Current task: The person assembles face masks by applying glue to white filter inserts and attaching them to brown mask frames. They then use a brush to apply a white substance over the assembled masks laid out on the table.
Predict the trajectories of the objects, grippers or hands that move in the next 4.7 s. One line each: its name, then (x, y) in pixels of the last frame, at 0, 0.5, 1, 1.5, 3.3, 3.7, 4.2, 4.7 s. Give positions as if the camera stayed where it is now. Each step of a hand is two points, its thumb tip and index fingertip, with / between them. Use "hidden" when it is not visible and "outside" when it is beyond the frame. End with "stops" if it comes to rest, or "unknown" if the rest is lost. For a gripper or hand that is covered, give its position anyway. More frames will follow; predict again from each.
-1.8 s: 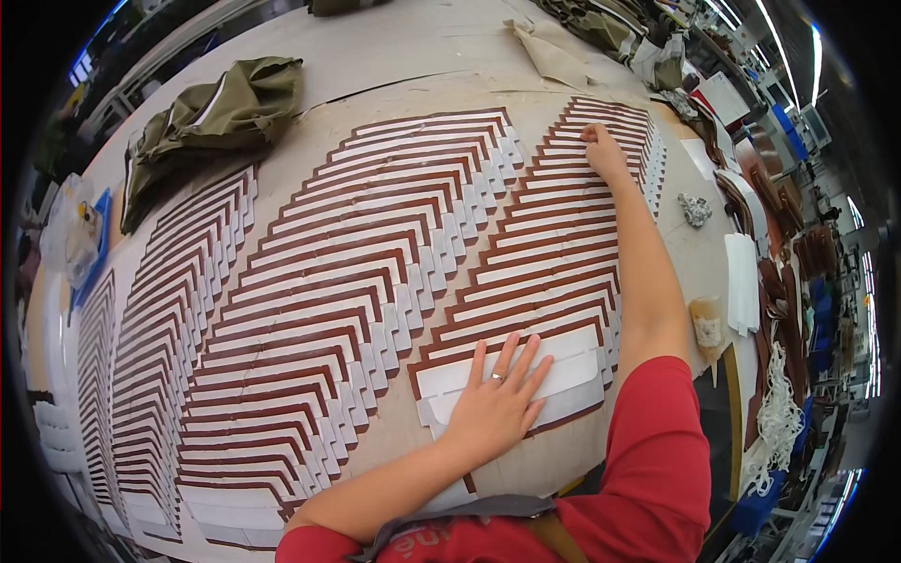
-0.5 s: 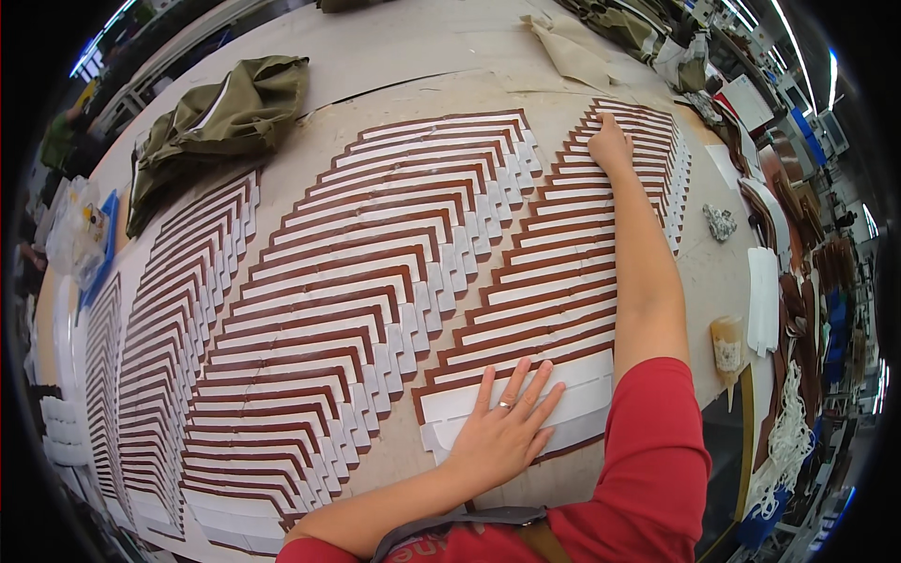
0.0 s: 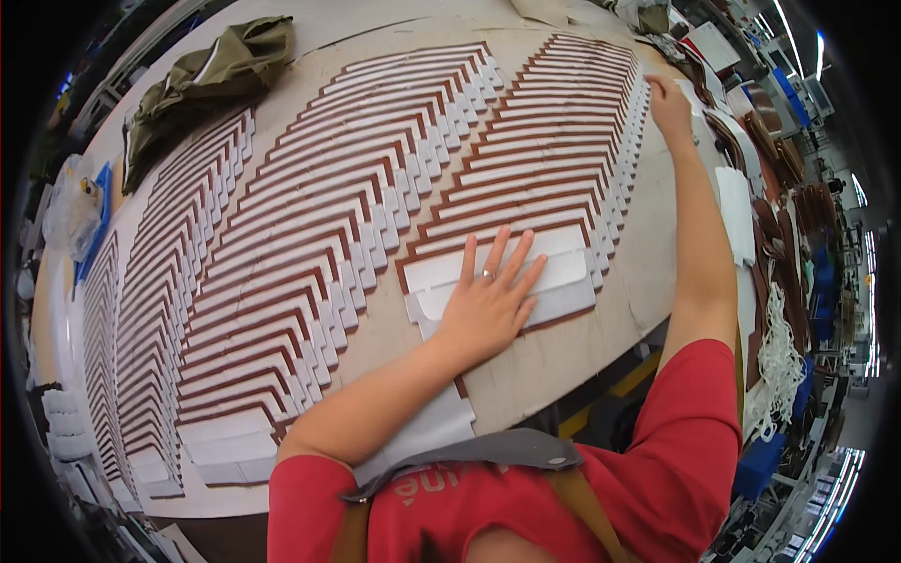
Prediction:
white slotted insert: hidden hidden hidden hidden (336, 300) (444, 272) (414, 272) (329, 409)
white slotted insert: hidden hidden hidden hidden (363, 302) (469, 277) (437, 287) (340, 420)
white slotted insert: hidden hidden hidden hidden (780, 214) (777, 191) (460, 245) (313, 310)
left hand: (533, 301)/(541, 257) (518, 293)/(535, 258) (556, 316)/(575, 290) (554, 314)/(575, 293) (279, 304)/(272, 261) (407, 299)/(416, 253) (477, 337)/(463, 290) (302, 376)/(303, 349)
right hand: (653, 82)/(647, 74) (735, 213)/(732, 211) (715, 237)/(729, 231) (718, 232)/(717, 231) (760, 240)/(755, 238) (780, 218)/(775, 218) (486, 366)/(485, 359) (380, 300)/(373, 312)

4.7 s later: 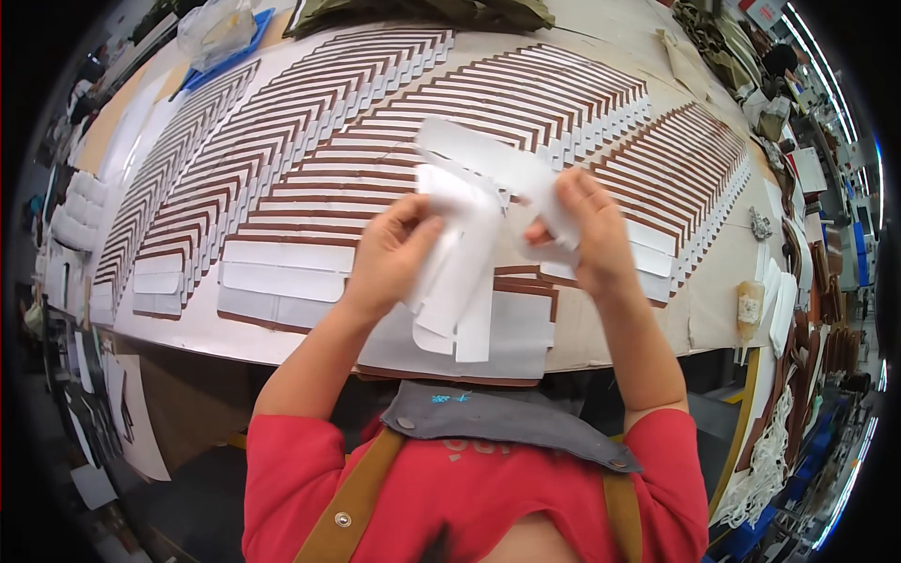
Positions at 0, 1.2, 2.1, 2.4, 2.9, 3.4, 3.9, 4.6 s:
white slotted insert: (450, 260) (341, 156) (361, 187) (356, 174) stops
white slotted insert: (467, 267) (403, 151) (419, 173) stops
white slotted insert: (500, 166) (462, 132) (479, 135) (481, 136) (485, 139) (494, 157) (483, 156) (483, 161)
left hand: (439, 223)/(451, 203) (325, 175)/(334, 156) (337, 182)/(326, 167) (393, 211)/(392, 198) (416, 216)/(420, 195) (429, 196)/(434, 169) (451, 226)/(467, 201) (412, 209)/(427, 184)
right hand: (562, 181)/(546, 191) (438, 168)/(429, 160) (492, 151)/(497, 145) (503, 158)/(517, 147) (510, 154)/(516, 141) (514, 166)/(515, 154) (517, 173)/(524, 164) outside

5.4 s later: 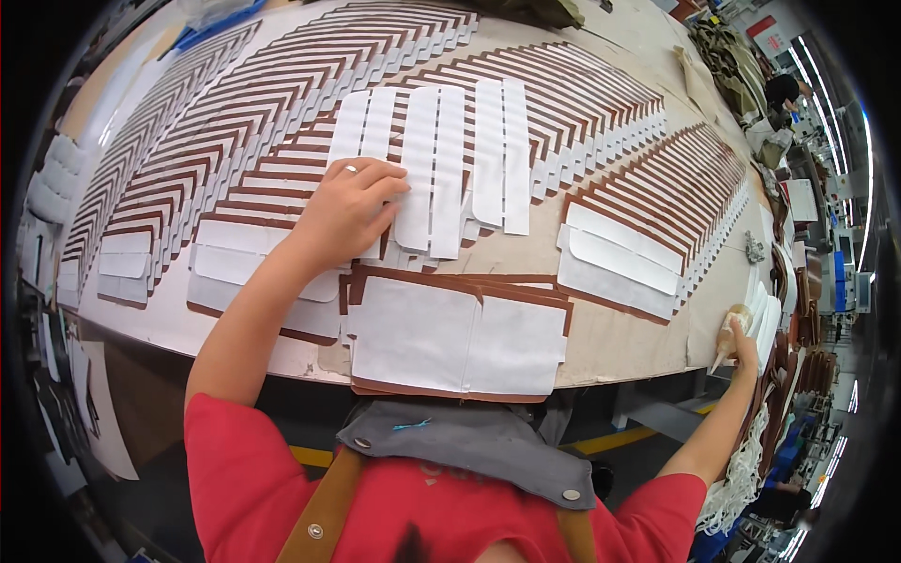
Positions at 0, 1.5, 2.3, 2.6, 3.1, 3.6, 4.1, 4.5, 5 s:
glue squeeze bottle: (731, 332) (559, 52) (530, 46) (524, 50) (526, 89) (524, 153) (565, 86) (534, 55) (530, 84)
left hand: (389, 206)/(399, 192) (406, 224)/(410, 205) stops
right hand: (731, 321)/(731, 342) (559, 52)/(546, 57) (518, 30)/(522, 42) (510, 36)/(515, 47) (512, 71)/(513, 85) (503, 137)/(507, 143) (570, 71)/(550, 80) (529, 34)/(526, 44) (523, 68)/(527, 80)

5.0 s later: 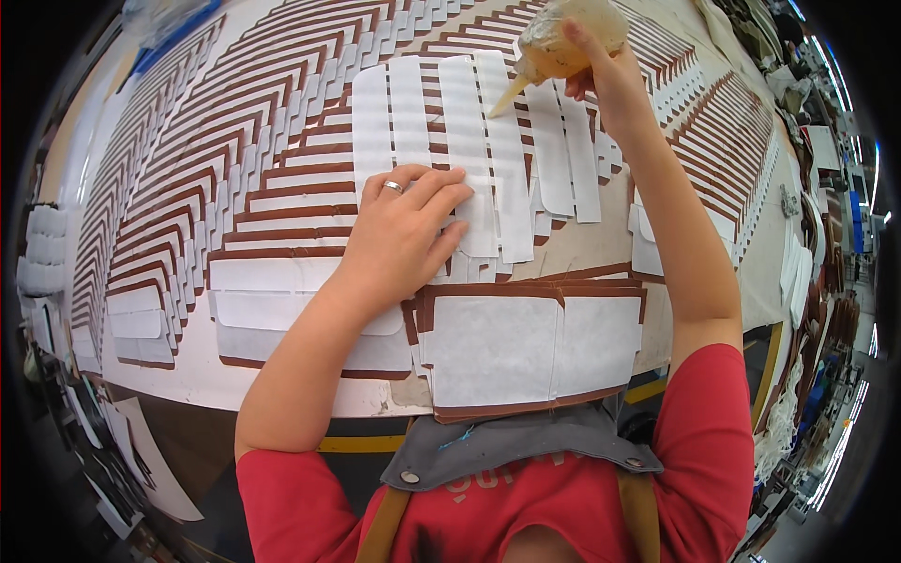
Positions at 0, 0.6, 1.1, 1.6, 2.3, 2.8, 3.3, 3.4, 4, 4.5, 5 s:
glue squeeze bottle: (567, 41) (592, 169) (658, 137) (566, 7) (599, 49) (608, 126) (647, 39) (622, 2) outside (466, 25) (476, 99)
left hand: (455, 225)/(462, 196) (456, 222)/(463, 193) (454, 223)/(461, 194) (454, 224)/(458, 199) (454, 223)/(458, 196) (454, 223)/(459, 193) (447, 200)/(453, 177) (419, 177)/(423, 153) (368, 185)/(371, 166) stops
right hand: (570, 26)/(567, 37) (582, 201)/(589, 128) (658, 165)/(648, 112) outside (603, 41)/(597, 45) (610, 125)/(608, 111) (689, 47)/(641, 41) (656, 6)/(615, 3) outside (462, 12)/(466, 23) (471, 89)/(479, 84)

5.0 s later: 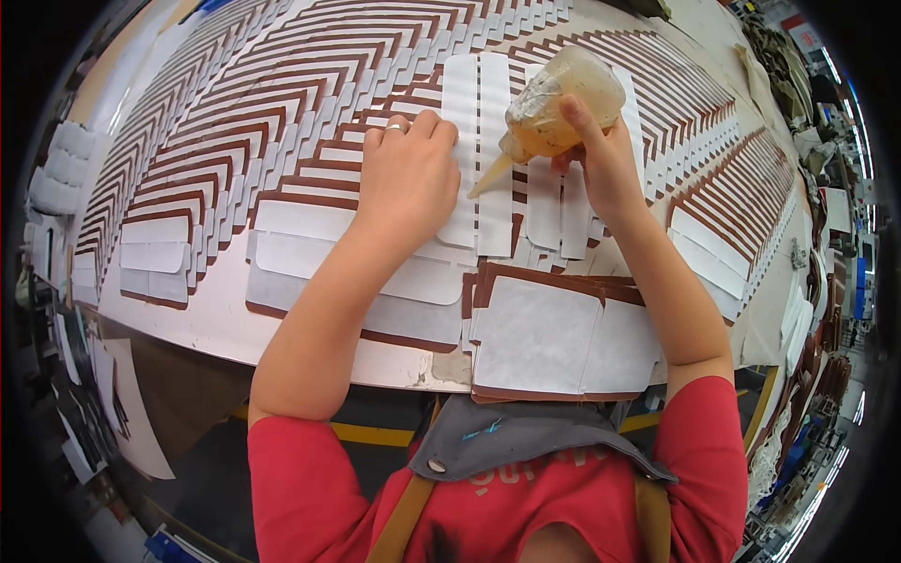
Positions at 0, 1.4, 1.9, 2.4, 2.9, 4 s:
glue squeeze bottle: (560, 107) (570, 37) (565, 106) (577, 185) (623, 32) (594, 62)
right hand: (566, 97)/(560, 95) (572, 26)/(568, 36) (565, 99)/(562, 89) (545, 258)/(579, 134) (638, 28)/(623, 22) (595, 52)/(596, 52)

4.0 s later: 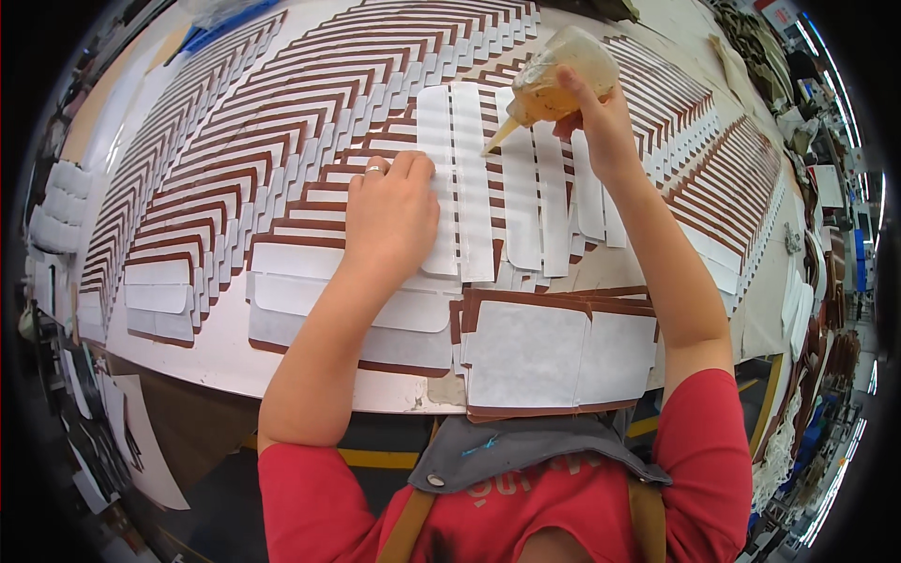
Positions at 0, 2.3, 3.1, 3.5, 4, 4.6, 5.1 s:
glue squeeze bottle: (562, 79) (648, 57) (655, 109) (659, 167) (675, 79) (653, 75) (665, 146)
left hand: (423, 196)/(426, 173) (562, 266)/(575, 239) stops
right hand: (560, 70)/(564, 67) (650, 47)/(640, 53) (664, 100)/(653, 100) (668, 162)/(657, 151) (684, 69)/(672, 68) (657, 66)/(656, 66) (671, 145)/(663, 131)

